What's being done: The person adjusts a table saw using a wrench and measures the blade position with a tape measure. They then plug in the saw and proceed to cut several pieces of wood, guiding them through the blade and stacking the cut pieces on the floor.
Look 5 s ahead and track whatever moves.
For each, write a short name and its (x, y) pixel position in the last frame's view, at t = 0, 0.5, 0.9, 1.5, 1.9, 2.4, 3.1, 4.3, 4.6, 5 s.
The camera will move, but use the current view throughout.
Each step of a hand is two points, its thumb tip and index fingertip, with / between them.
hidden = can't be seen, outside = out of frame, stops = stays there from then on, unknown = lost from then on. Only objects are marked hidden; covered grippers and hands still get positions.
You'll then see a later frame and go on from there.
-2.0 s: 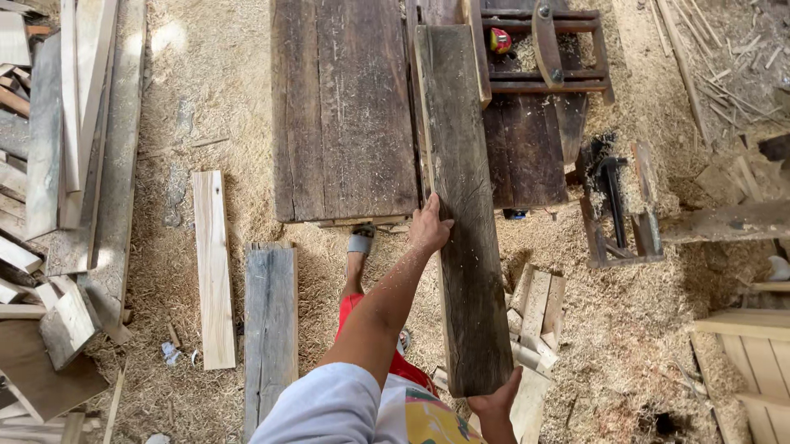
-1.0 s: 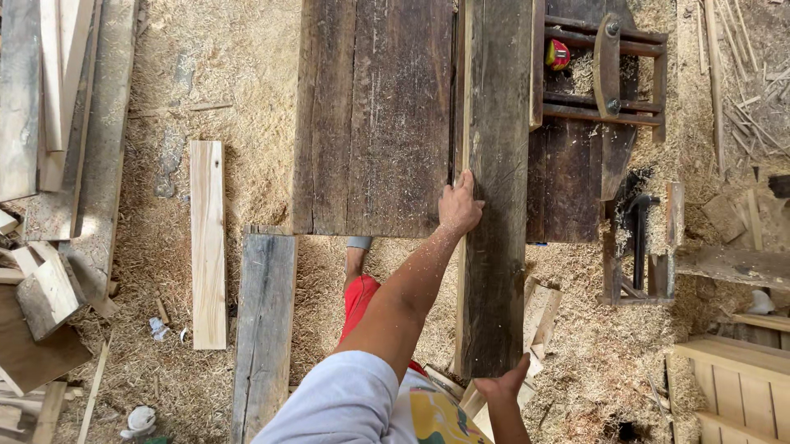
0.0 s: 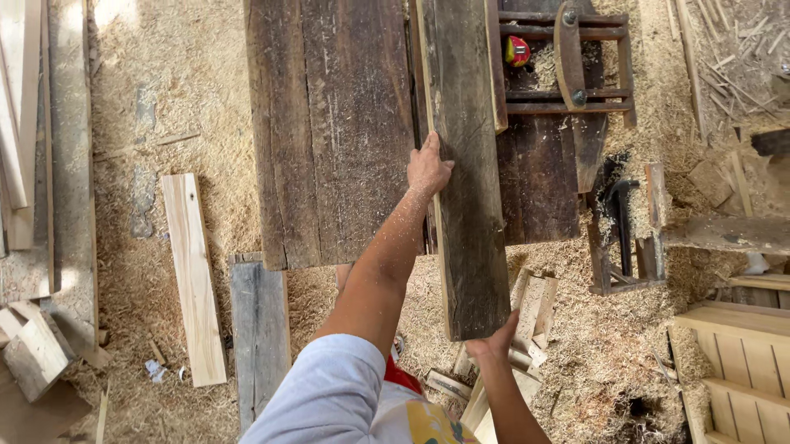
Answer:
dark weathered plank: (463, 136) (464, 124) (462, 117) (461, 114) (462, 118) (462, 105) (460, 103) (459, 84) (460, 74) (460, 67)
left hand: (451, 164)/(430, 130) (453, 224)/(435, 194) (446, 204)/(433, 177) (447, 207)/(434, 168) (442, 283)/(439, 241) (441, 241)/(436, 210) (438, 224)/(434, 184) (429, 166)/(432, 140) (433, 166)/(430, 130) (432, 157)/(431, 122)
right hand: (520, 310)/(499, 313) (461, 316)/(448, 341) (458, 296)/(446, 321) (455, 267)/(444, 290) (453, 259)/(448, 281) (450, 232)/(442, 253) (475, 218)/(472, 181) (473, 174)/(468, 134) (474, 161)/(468, 122) (472, 153)/(468, 113)

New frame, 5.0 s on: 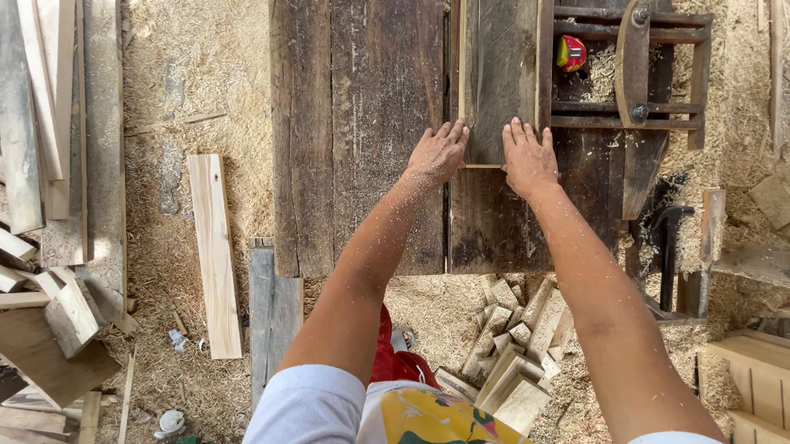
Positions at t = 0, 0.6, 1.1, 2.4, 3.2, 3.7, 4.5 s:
dark weathered plank: (504, 68) (504, 50) (507, 2) outside outside (349, 92) (303, 258)
narrow wood offcut strip: hidden hidden (469, 4) outside outside hidden hidden
left hand: (461, 165)/(464, 127) (464, 143)/(466, 101) (463, 106)/(465, 66) outside (267, 170)/(247, 154) outside/(184, 1) (362, 329)/(360, 318)
right hand: (506, 165)/(506, 120) (507, 142)/(508, 93) (509, 106)/(509, 57) outside (360, 191)/(405, 132) (409, 285)/(438, 227) (359, 397)/(388, 329)

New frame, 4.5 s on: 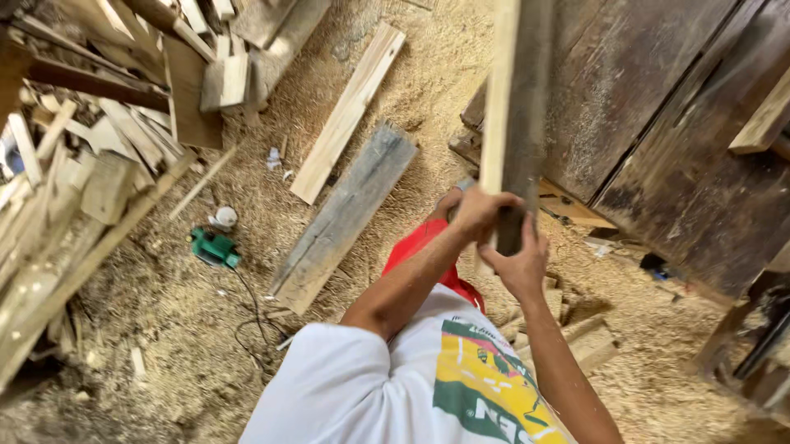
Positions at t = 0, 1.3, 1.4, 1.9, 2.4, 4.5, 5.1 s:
dark weathered plank: (518, 105) (336, 50) stops
pale plank with a dark knot: (586, 349) (586, 349) (586, 349) (586, 349) (446, 430) (567, 392) (601, 282)
left hand: (514, 196)/(507, 193) (505, 276)/(492, 266) (520, 325)/(507, 310) (428, 436)/(444, 414) (427, 406)/(447, 394) (553, 355)/(557, 358) (603, 254)/(590, 244)
right hand: (477, 245)/(529, 213) outside/(374, 442) outside outside (495, 430)/(491, 434) outside (530, 428)/(518, 410)

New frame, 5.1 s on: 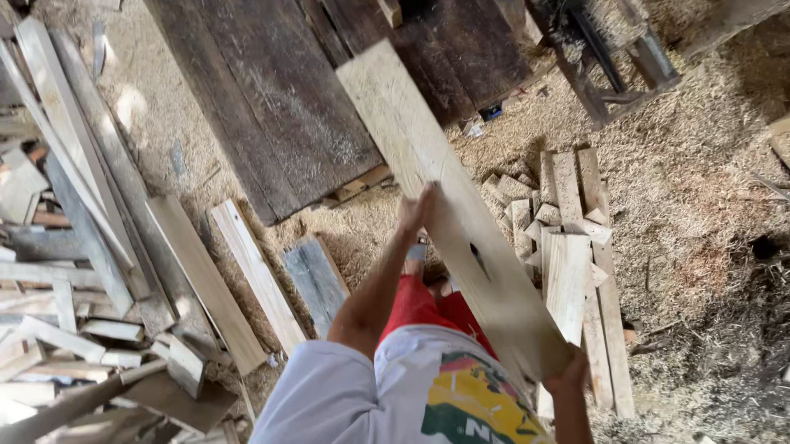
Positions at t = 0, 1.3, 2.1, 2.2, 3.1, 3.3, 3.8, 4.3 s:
pale plank with a dark knot: (451, 210) (440, 171) (423, 132) (421, 128) (401, 88) (399, 84) (391, 75) (383, 62)
left hand: (432, 191)/(429, 187) (417, 146)/(375, 129) (396, 114)/(356, 101) (394, 111)/(354, 98) (372, 78)/(341, 68) (379, 107)/(362, 99) (390, 117)/(365, 107) (381, 102)/(356, 91)
right hand: (575, 331)/(556, 327) (548, 282)/(532, 277) (521, 250)/(506, 245) (518, 246)/(502, 239) (507, 211)/(490, 216) (478, 218)/(478, 230) (471, 202)/(468, 217) (459, 187)/(462, 202)

